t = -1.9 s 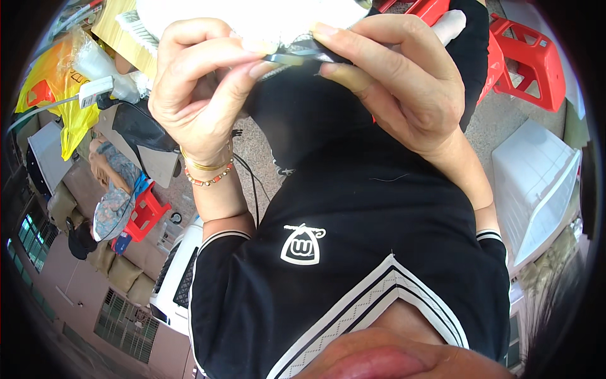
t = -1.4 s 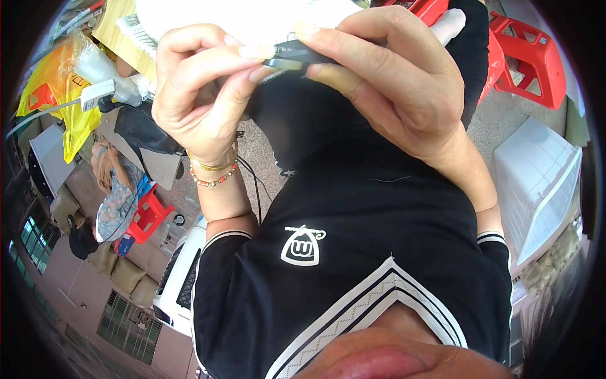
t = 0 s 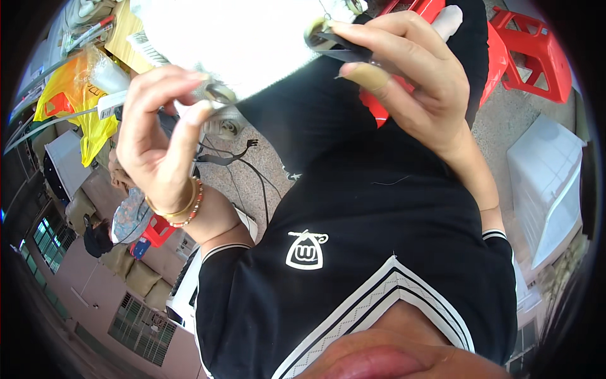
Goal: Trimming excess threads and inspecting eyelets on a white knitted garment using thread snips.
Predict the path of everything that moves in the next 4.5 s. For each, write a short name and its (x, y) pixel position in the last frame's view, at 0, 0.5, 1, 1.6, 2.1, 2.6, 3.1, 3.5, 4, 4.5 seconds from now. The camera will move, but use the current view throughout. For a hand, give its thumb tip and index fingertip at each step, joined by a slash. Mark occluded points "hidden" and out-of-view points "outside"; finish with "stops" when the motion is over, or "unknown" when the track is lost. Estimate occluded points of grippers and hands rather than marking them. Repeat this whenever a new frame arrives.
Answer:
white knitted garment with buttons: (237, 45) (253, 14) (253, 5) outside (235, 21) (246, 32) (258, 46) (260, 47) (246, 46) (256, 50)
black thread snips: (369, 55) (376, 55) (367, 52) (360, 50) (370, 49) (350, 65) (342, 72) (329, 78) (309, 74) (319, 78)
left hand: (211, 100)/(195, 73) (293, 71)/(284, 22) (294, 67)/(284, 26) (291, 66)/(280, 22) (261, 78)/(247, 47) (282, 85)/(257, 50) (281, 93)/(252, 65) (279, 94)/(253, 73) (269, 89)/(245, 71) (277, 93)/(254, 73)
right hand: (357, 72)/(344, 27) (360, 68)/(357, 28) (350, 61)/(349, 14) (334, 50)/(327, 17) (354, 70)/(356, 32) (339, 87)/(333, 29) (337, 95)/(330, 40) (338, 96)/(325, 50) (325, 92)/(308, 47) (331, 97)/(318, 47)

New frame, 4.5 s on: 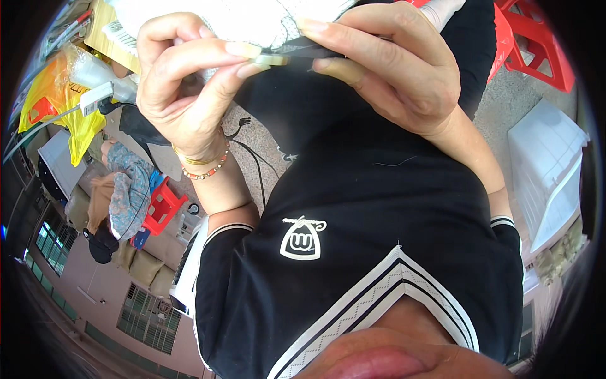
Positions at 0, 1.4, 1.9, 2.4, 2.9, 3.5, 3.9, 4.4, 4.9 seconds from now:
white knitted garment with buttons: (237, 21) (235, 19) (234, 15) (219, 29) (217, 18) (235, 22) (239, 24) stops
black thread snips: (314, 49) (308, 49) (306, 49) (354, 34) (350, 33) (353, 54) (335, 58) (332, 60) (341, 57)
left hand: (265, 69)/(234, 48) (262, 69)/(239, 52) (254, 71)/(223, 54) (201, 96)/(184, 85) (254, 65)/(218, 37) (271, 71)/(253, 55) (269, 70)/(252, 59) (271, 71)/(258, 59) unknown
right hand: (330, 72)/(313, 12) (325, 70)/(305, 13) (319, 45)/(308, 18) (339, 57)/outside (336, 54)/outside (347, 68)/(341, 8) (345, 76)/(329, 31) (340, 82)/(326, 27) (343, 58)/(328, 22)

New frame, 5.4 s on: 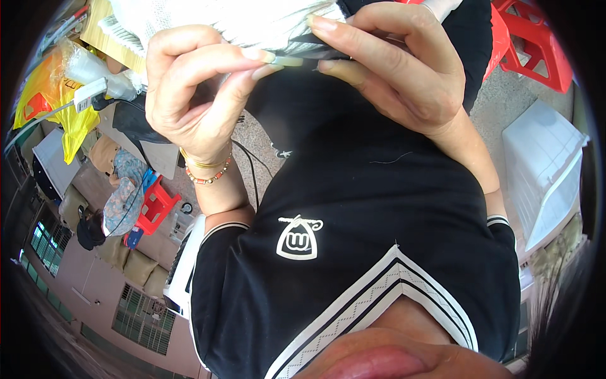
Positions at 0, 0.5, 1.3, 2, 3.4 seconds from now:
white knitted garment with buttons: (237, 19) (241, 22) (241, 20) (225, 2) outside
black thread snips: (329, 50) (337, 50) (319, 54) (411, 4) hidden
left hand: (265, 65)/(249, 54) (272, 67)/(255, 53) (270, 70)/(251, 56) (263, 54)/(257, 15) outside
right hand: (329, 53)/(316, 9) (340, 71)/(324, 19) (336, 69)/(320, 20) (370, 24)/outside unknown

